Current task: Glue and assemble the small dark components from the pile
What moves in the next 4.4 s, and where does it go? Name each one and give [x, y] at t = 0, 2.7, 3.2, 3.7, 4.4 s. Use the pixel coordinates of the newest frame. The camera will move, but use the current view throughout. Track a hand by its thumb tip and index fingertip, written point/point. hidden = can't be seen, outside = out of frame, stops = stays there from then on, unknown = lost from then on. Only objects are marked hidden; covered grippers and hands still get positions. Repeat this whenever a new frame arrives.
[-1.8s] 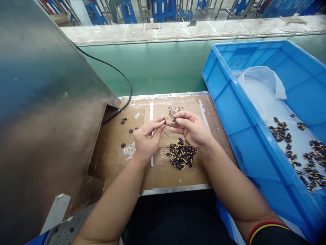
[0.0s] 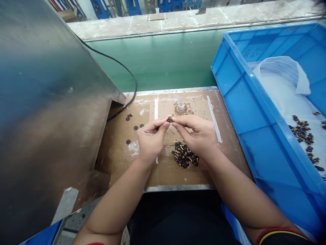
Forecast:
right hand: [175, 125]/[170, 122] [235, 231]/[227, 227] [176, 143]/[177, 144] [196, 98]/[191, 96] [196, 93]/[195, 91]

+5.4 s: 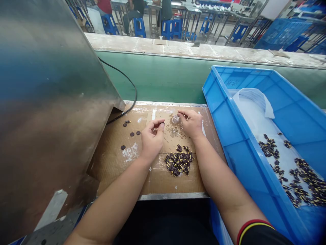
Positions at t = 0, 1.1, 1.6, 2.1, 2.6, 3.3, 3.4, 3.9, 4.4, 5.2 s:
dark round disc: [163, 122] [169, 125] [170, 124] [168, 125] [167, 123] [165, 124] [166, 124] [169, 125] [171, 124] [169, 126]
small dark and yellow component: [179, 115] [176, 127] [180, 127] [179, 126] [177, 127] [171, 126] [171, 127] [171, 126] [172, 125] [171, 128]
left hand: [164, 124]/[164, 120] [169, 128]/[169, 121] [170, 128]/[171, 125] [169, 128]/[167, 125] [167, 126]/[165, 123] [165, 125]/[163, 124] [165, 126]/[163, 124] [169, 128]/[167, 125] [170, 129]/[170, 123] [167, 132]/[170, 129]
right hand: [179, 114]/[178, 112] [179, 125]/[177, 124] [184, 124]/[182, 124] [184, 122]/[181, 125] [181, 123]/[178, 126] [174, 129]/[171, 125] [173, 129]/[171, 124] [174, 130]/[171, 125] [176, 130]/[172, 125] [175, 136]/[172, 133]

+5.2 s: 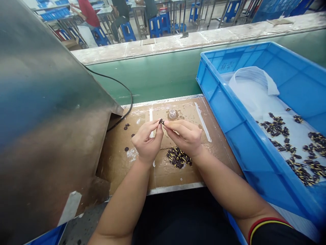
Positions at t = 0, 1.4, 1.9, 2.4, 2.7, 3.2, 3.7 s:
shallow blue tray with ribbed white liner: hidden outside outside outside [268, 228] [266, 228] [271, 236]
right hand: [168, 129]/[164, 127] [251, 198]/[247, 195] [246, 194]/[242, 195] [269, 205]/[265, 202] outside outside outside

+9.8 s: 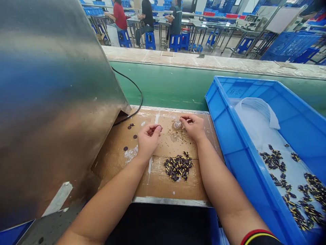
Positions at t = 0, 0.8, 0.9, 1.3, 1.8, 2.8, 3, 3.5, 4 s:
dark round disc: [160, 128] [161, 127] [163, 128] [168, 130] stops
small dark and yellow component: [180, 120] [179, 126] [174, 129] [173, 131] [172, 133] [168, 131] stops
left hand: [161, 126]/[160, 125] [162, 127]/[161, 127] [164, 128]/[163, 128] [169, 133]/[168, 129] [169, 132]/[166, 129] [164, 131]/[162, 130] [165, 131]/[163, 130] [167, 134]/[165, 131] [168, 134]/[167, 128]
right hand: [181, 119]/[180, 118] [181, 123]/[182, 122] [176, 128]/[177, 127] [175, 129]/[176, 129] [174, 131]/[175, 130] [170, 132]/[172, 133] [170, 132]/[172, 133] [170, 134]/[172, 133] [169, 137]/[171, 135]

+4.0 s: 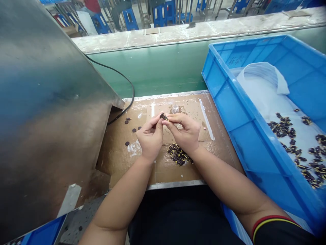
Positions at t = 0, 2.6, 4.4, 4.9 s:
right hand: [166, 124]/[168, 121] [248, 195]/[245, 193] [199, 150]/[197, 150] [189, 132]/[186, 131]

